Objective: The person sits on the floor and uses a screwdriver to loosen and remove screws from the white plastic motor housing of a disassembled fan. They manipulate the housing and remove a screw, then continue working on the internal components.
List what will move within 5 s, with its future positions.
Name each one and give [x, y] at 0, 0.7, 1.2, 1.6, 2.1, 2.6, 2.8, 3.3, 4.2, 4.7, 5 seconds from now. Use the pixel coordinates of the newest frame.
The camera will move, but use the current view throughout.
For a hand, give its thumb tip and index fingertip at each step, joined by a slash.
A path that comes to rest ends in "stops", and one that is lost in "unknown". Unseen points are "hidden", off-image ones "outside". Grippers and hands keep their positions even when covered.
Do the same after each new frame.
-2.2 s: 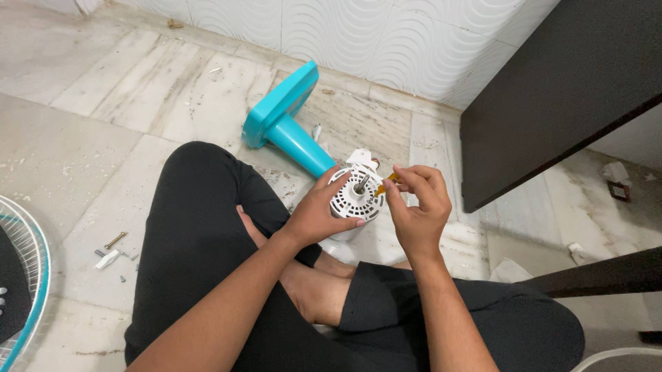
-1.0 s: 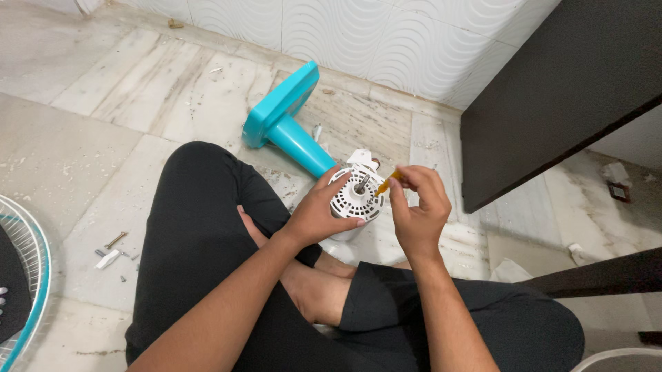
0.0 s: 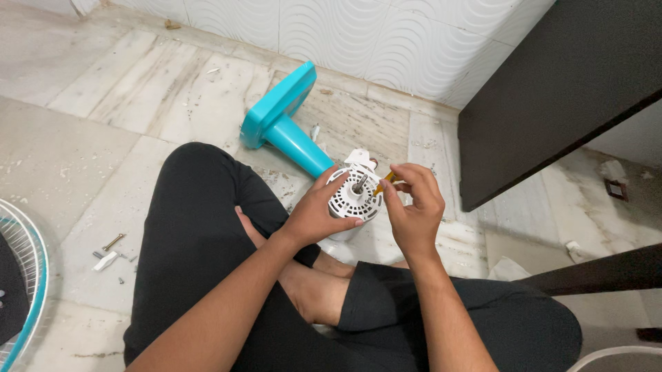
yellow-handled screwdriver: [383, 184] [386, 198] hidden hidden hidden hidden hidden hidden [380, 204] [384, 212] [386, 219]
left hand: [360, 225]/[346, 173] [360, 225]/[346, 172] [361, 226]/[348, 173] [360, 226]/[347, 173] [360, 222]/[348, 176] [366, 187]/[360, 191] [364, 187]/[357, 191] [365, 187]/[356, 190] [363, 187]/[356, 191] [357, 186]/[355, 183] [355, 193]/[356, 187]
right hand: [386, 181]/[391, 167] [366, 203]/[376, 197] [369, 199]/[372, 198] [364, 202]/[374, 202] [366, 201]/[375, 203] [370, 199]/[374, 198] [367, 204]/[374, 204] [364, 203]/[371, 200] [365, 208]/[372, 202] [366, 208]/[374, 204] [372, 209]/[373, 210]

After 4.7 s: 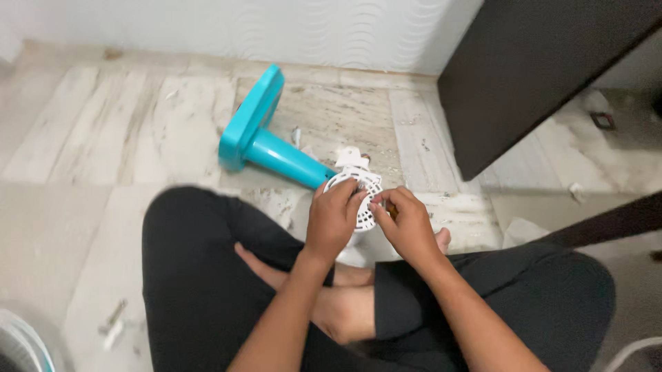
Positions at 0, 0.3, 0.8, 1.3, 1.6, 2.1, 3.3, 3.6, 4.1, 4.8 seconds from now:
yellow-handled screwdriver: [391, 209] [395, 215] [395, 219] [401, 219] [416, 197] [406, 192] [390, 192] stops
right hand: [373, 209]/[379, 203] [378, 208]/[379, 208] [376, 213]/[377, 207] [428, 188]/[415, 186] [414, 192]/[430, 180] [407, 196]/[434, 164] [380, 204]/[397, 172] [391, 195]/[402, 170] [391, 198]/[400, 175] [393, 193]/[405, 172]

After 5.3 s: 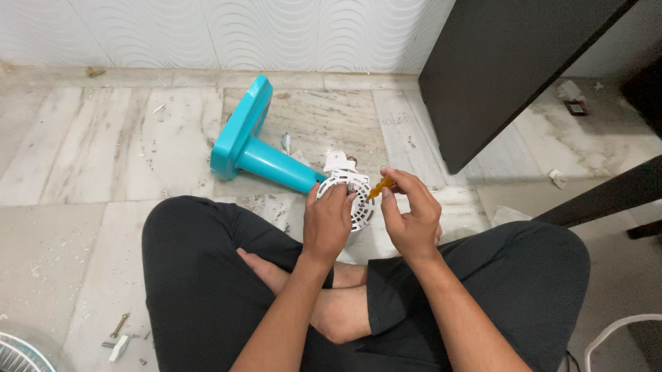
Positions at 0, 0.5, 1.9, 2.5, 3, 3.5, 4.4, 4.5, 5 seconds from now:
yellow-handled screwdriver: [379, 188] [380, 190] [380, 205] [377, 209] [377, 210] [376, 209] [377, 208] [377, 208] hidden
right hand: [383, 189]/[387, 169] [383, 191]/[388, 172] [358, 213]/[369, 211] [362, 210]/[363, 203] [359, 208]/[364, 204] [360, 207]/[364, 204] [358, 214]/[368, 207] stops

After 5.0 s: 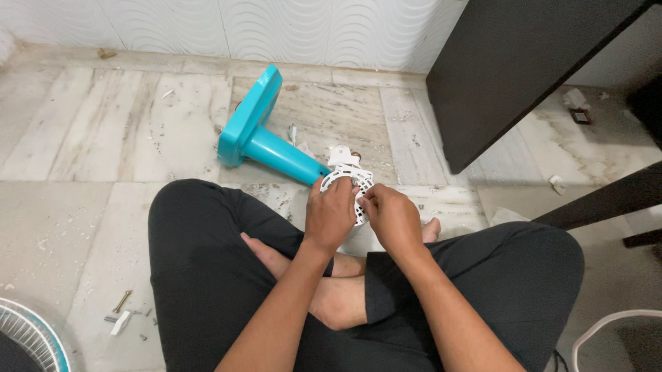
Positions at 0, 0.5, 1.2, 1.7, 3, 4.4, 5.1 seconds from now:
yellow-handled screwdriver: hidden hidden hidden hidden hidden [455, 208] [432, 196]
small metal screw: hidden hidden hidden hidden [361, 199] hidden [419, 204]
left hand: [357, 189]/[350, 191] [356, 189]/[351, 188] [356, 189]/[351, 190] [357, 189]/[353, 187] [354, 192]/[352, 186] [396, 196]/[395, 162] [406, 218]/[405, 209]
right hand: [360, 201]/[369, 200] [367, 205]/[369, 194] [365, 202]/[366, 195] [362, 199]/[367, 195] [367, 204]/[364, 198] [430, 173]/[429, 178] [421, 203]/[426, 205]

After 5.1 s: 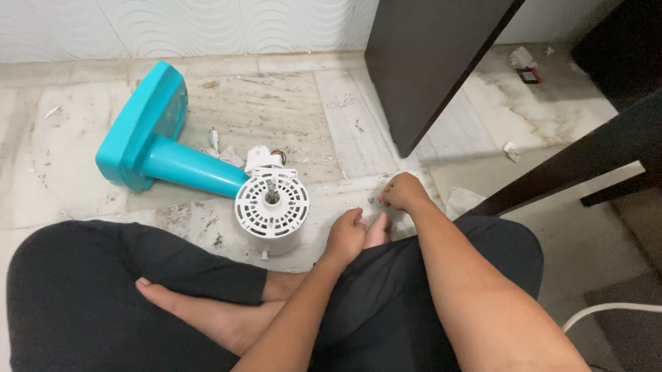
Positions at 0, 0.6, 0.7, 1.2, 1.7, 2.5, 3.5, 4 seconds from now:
yellow-handled screwdriver: [389, 188] [403, 169] [407, 166] [357, 162] [323, 155] [310, 159] [267, 154] [288, 166]
white plastic motor housing: [271, 204] [271, 204] [271, 204] [271, 204] [259, 207] [264, 208] [252, 210] [242, 213]
left hand: [361, 218]/[361, 208] [347, 264]/[350, 249] [332, 258]/[338, 249] [292, 217]/[250, 180] [272, 220]/[243, 176] [277, 213]/[254, 172] [266, 207]/[248, 174] [254, 222]/[249, 184]
right hand: [378, 198]/[384, 199] [389, 167]/[387, 169] [393, 158]/[390, 162] [366, 109]/[368, 132] [322, 157]/[341, 115] [308, 158]/[323, 111] [265, 149]/[264, 110] [286, 166]/[292, 123]

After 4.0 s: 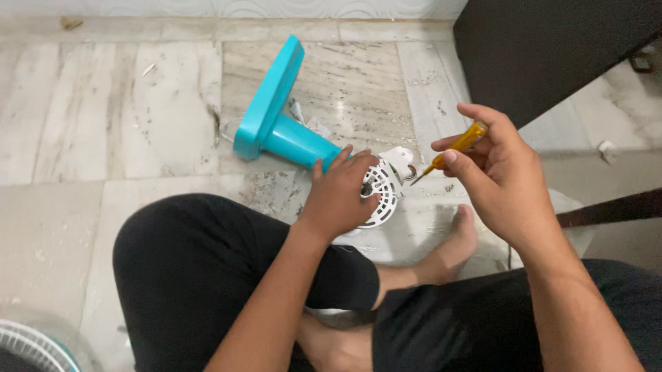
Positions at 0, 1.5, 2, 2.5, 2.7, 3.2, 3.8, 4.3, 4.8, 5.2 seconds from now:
yellow-handled screwdriver: [449, 154] [409, 144] [407, 148] [401, 150] stops
white plastic motor housing: [364, 191] [375, 183] stops
left hand: [374, 201]/[373, 163] [391, 191]/[375, 153] stops
right hand: [449, 154]/[460, 110] [409, 141]/[415, 109] [406, 147]/[410, 114] [398, 152]/[405, 118] [396, 153]/[400, 124] [402, 147]/[403, 121] [400, 145]/[398, 123] [400, 151]/[398, 124] [396, 149]/[396, 128] [389, 156]/[396, 134]

